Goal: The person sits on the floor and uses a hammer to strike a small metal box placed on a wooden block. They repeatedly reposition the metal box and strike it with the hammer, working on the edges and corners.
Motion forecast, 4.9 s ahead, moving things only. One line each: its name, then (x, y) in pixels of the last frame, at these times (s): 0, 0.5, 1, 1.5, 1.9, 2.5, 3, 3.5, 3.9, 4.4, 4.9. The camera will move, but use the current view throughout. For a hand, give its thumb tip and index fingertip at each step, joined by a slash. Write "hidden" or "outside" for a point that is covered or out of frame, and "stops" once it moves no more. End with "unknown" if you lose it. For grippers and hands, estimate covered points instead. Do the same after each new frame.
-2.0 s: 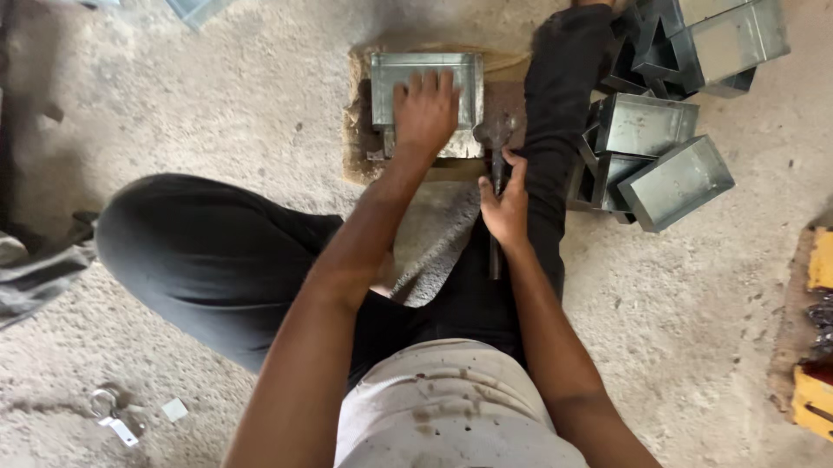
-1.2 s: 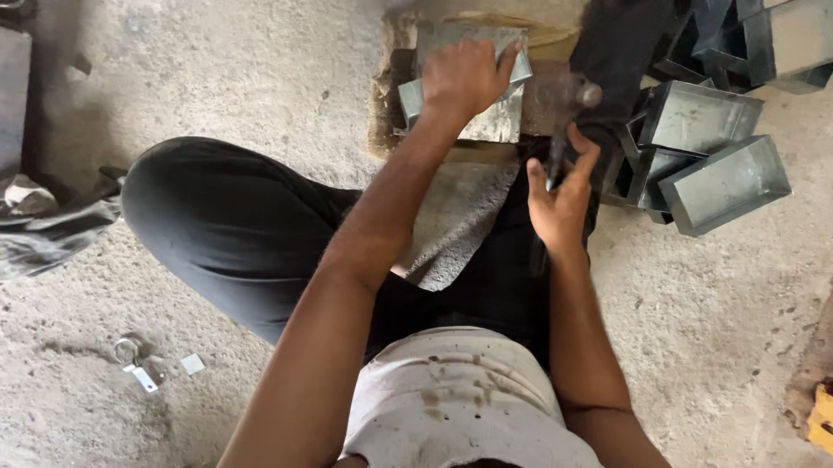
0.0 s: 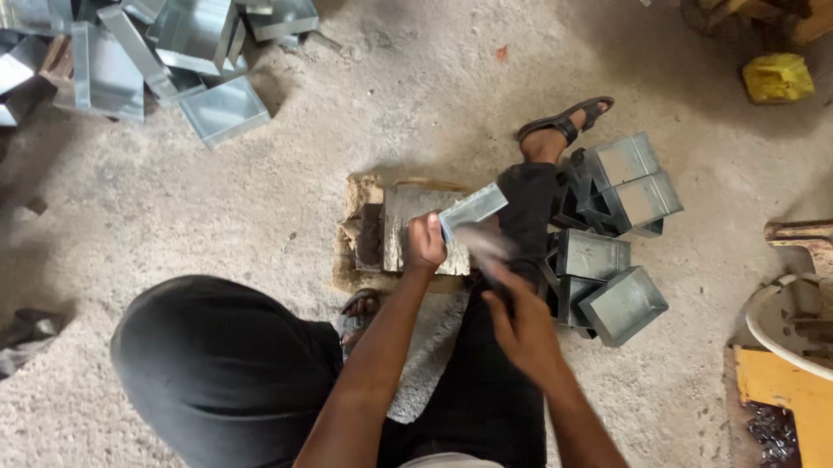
ball-peen hammer: (489, 257) (481, 251) (488, 260) (469, 263) (465, 262) (468, 257) (452, 273) (467, 267) (467, 267) (463, 259) (458, 288)
open sheet-metal box: (471, 211) (466, 208) (469, 206) (405, 209) (413, 219) (401, 200) hidden hidden hidden hidden hidden
open sheet-metal box: (623, 306) (623, 306) (623, 306) (623, 306) (623, 306) (623, 306) (623, 306) (636, 307) (556, 236) (372, 218) (431, 217)
left hand: (437, 213)/(443, 225) (431, 212)/(434, 227) (434, 208)/(437, 220) (444, 212)/(433, 215) (384, 206)/(381, 191) (374, 204)/(357, 178) (304, 145)/(261, 127) (357, 169)/(359, 161) (395, 181)/(395, 174) (405, 203)/(410, 175) (417, 212)/(417, 185)
right hand: (499, 290)/(510, 262) (495, 288)/(501, 259) (487, 289)/(499, 257) (467, 283)/(478, 258) (465, 283)/(476, 258) (469, 281)/(481, 258) (454, 288)/(464, 261) (570, 286)/(601, 284) (548, 271)/(554, 254) (466, 280)/(476, 254) (452, 298)/(457, 276)

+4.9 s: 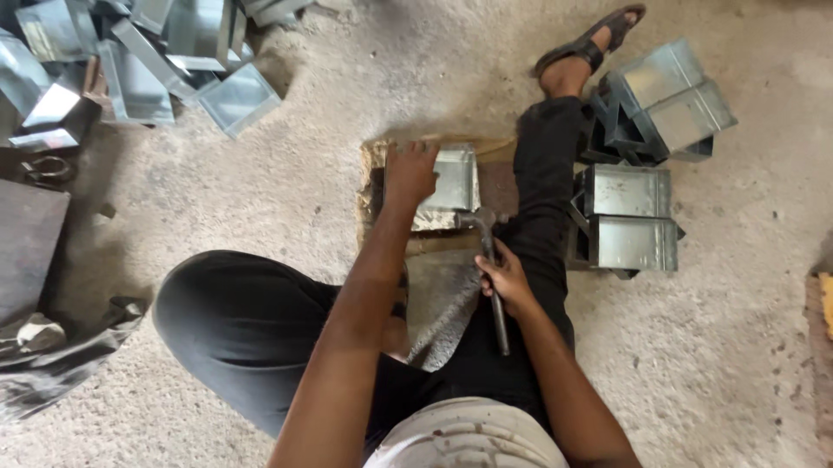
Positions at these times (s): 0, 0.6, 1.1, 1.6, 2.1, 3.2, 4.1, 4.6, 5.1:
ball-peen hammer: (488, 250) (509, 241) (484, 185) (529, 212) (509, 189) (448, 162) (537, 148) (512, 168) (486, 225)
open sheet-metal box: (436, 178) (435, 201) (429, 199) (436, 172) (430, 172) (463, 159) (439, 167) (436, 165) (429, 189)
left hand: (435, 174)/(433, 146) (423, 176)/(437, 149) (423, 175)/(437, 142) (462, 165)/(459, 139) (458, 160)/(458, 144) (458, 165)/(441, 142) (414, 176)/(410, 145) (410, 177)/(400, 141) (398, 184)/(375, 153)
right hand: (477, 260)/(486, 237) (497, 250)/(514, 219) (476, 195)/(486, 160) (515, 228)/(534, 196) (500, 205)/(510, 172) (442, 194)/(443, 158) (525, 181)/(540, 147) (506, 193)/(514, 158) (485, 253)/(488, 223)

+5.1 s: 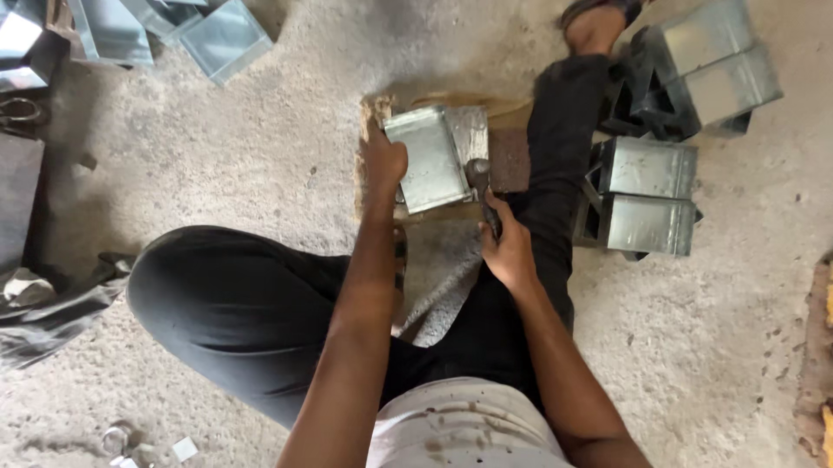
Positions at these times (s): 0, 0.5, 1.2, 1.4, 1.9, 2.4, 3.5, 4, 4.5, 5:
ball-peen hammer: (485, 198) (491, 201) (487, 164) (493, 169) (568, 120) (516, 166) (538, 120) (524, 114) (506, 165) (473, 144)
open sheet-metal box: (427, 159) (421, 153) (426, 178) (427, 170) (416, 146) (470, 98) (441, 135) (429, 133) (422, 170) (421, 171)
left hand: (394, 151)/(369, 117) (444, 161)/(457, 151) (422, 151)/(453, 131) (426, 146)/(454, 129) (446, 130)/(442, 117) (437, 128)/(424, 101) (408, 150)/(408, 115) (396, 146)/(382, 106) (396, 156)/(375, 122) (397, 161)/(382, 124)
right hand: (483, 227)/(488, 196) (488, 223)/(497, 195) (495, 186)/(497, 155) (498, 195)/(501, 166) (544, 159)/(566, 130) (509, 203)/(532, 150) (530, 162)/(555, 114) (513, 150)/(534, 99) (501, 183)/(516, 147) (475, 162)/(473, 126)

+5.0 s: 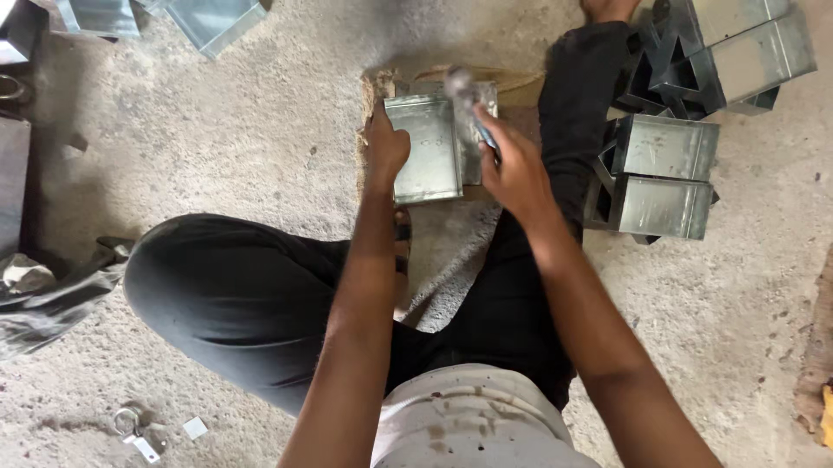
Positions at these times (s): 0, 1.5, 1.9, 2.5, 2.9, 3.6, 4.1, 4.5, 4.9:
ball-peen hammer: (479, 124) (443, 138) (444, 140) (505, 151) (487, 152) (483, 186) (458, 175) (434, 204) (427, 221)
open sheet-metal box: (422, 148) (512, 62) (518, 61) (415, 87) (412, 90) (208, 45) outside stops
left hand: (397, 138)/(380, 98) (409, 89)/(425, 105) (408, 92)/(426, 106) (441, 98)/(437, 84) (385, 83)/(372, 66) (292, 84)/(261, 69) (388, 146)/(388, 136) (403, 167)/(401, 158) (390, 168)/(388, 160)
right hand: (481, 143)/(480, 104) (475, 176)/(478, 150) (475, 169)/(474, 137) (499, 172)/(513, 141) (479, 175)/(490, 152) (477, 202)/(485, 181) (439, 204)/(467, 172) (423, 246)/(449, 214) (606, 459)/(655, 450)

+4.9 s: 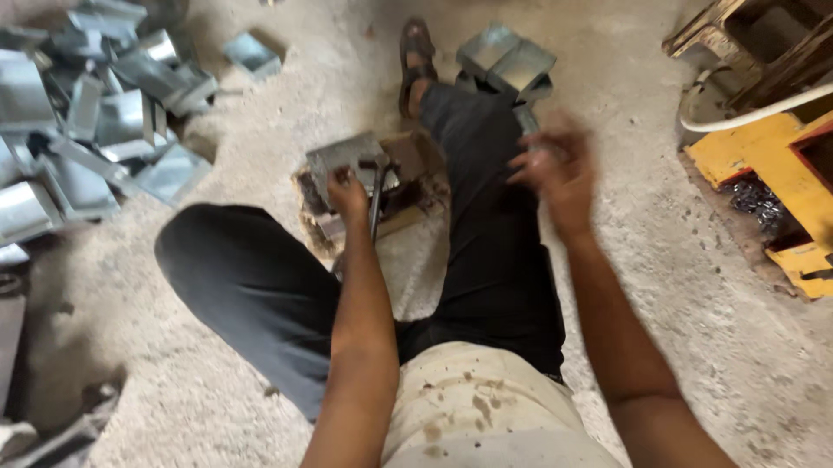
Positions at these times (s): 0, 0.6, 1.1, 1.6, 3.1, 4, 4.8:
ball-peen hammer: (377, 192) (377, 192) (377, 192) (377, 192) (426, 136) (421, 74) (424, 72)
open sheet-metal box: (535, 132) (535, 132) (526, 123) (415, 106) (372, 172) (365, 146) (397, 116)
left hand: (350, 173)/(346, 170) (325, 161)/(318, 152) (330, 137)/(327, 131) (354, 76)/(353, 75) (365, 138)/(363, 121) (375, 118)/(371, 117) (374, 126)/(363, 109)
right hand: (532, 155)/(546, 127) (556, 170)/(555, 164) (541, 98)/(540, 103) (414, 128)/(417, 120) (429, 151)/(433, 135) (431, 93)/(431, 84) (434, 102)/(438, 82)

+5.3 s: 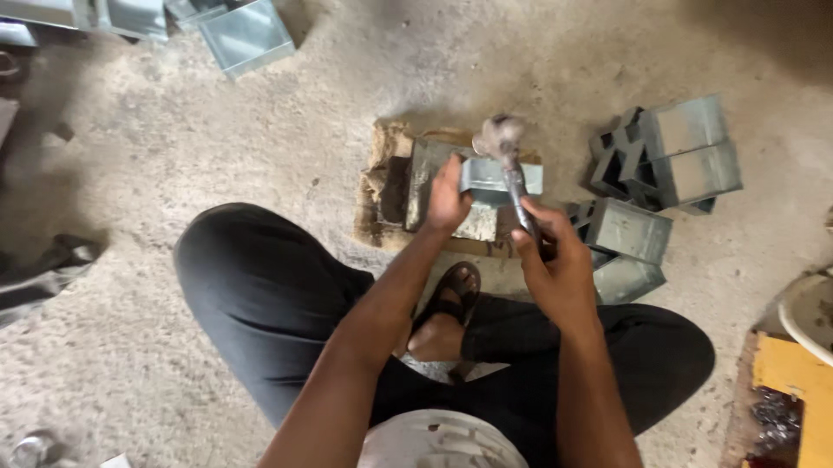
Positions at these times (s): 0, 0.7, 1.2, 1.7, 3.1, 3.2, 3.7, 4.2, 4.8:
ball-peen hammer: (515, 182) (612, 191) (598, 185) (539, 168) (566, 193) (646, 200) (539, 214) (575, 207) (518, 224)
open sheet-metal box: (502, 179) (465, 169) (432, 183) (433, 185) (492, 144) (491, 138) (498, 134) (498, 139) (490, 138)
left hand: (462, 187)/(460, 155) (427, 172)/(437, 141) (411, 164)/(404, 144) (411, 167)/(401, 141) (448, 144)/(455, 157) (445, 146)/(451, 152) (452, 140)/(461, 149) (453, 143)/(459, 159) (448, 147)/(453, 155)
right hand: (519, 234)/(526, 206) (583, 233)/(604, 216) (566, 231)/(593, 221) (529, 208)/(540, 191) (546, 232)/(572, 212) (591, 255)/(620, 240) (546, 263)/(561, 237) (570, 262)/(594, 239) (517, 270)/(533, 245)

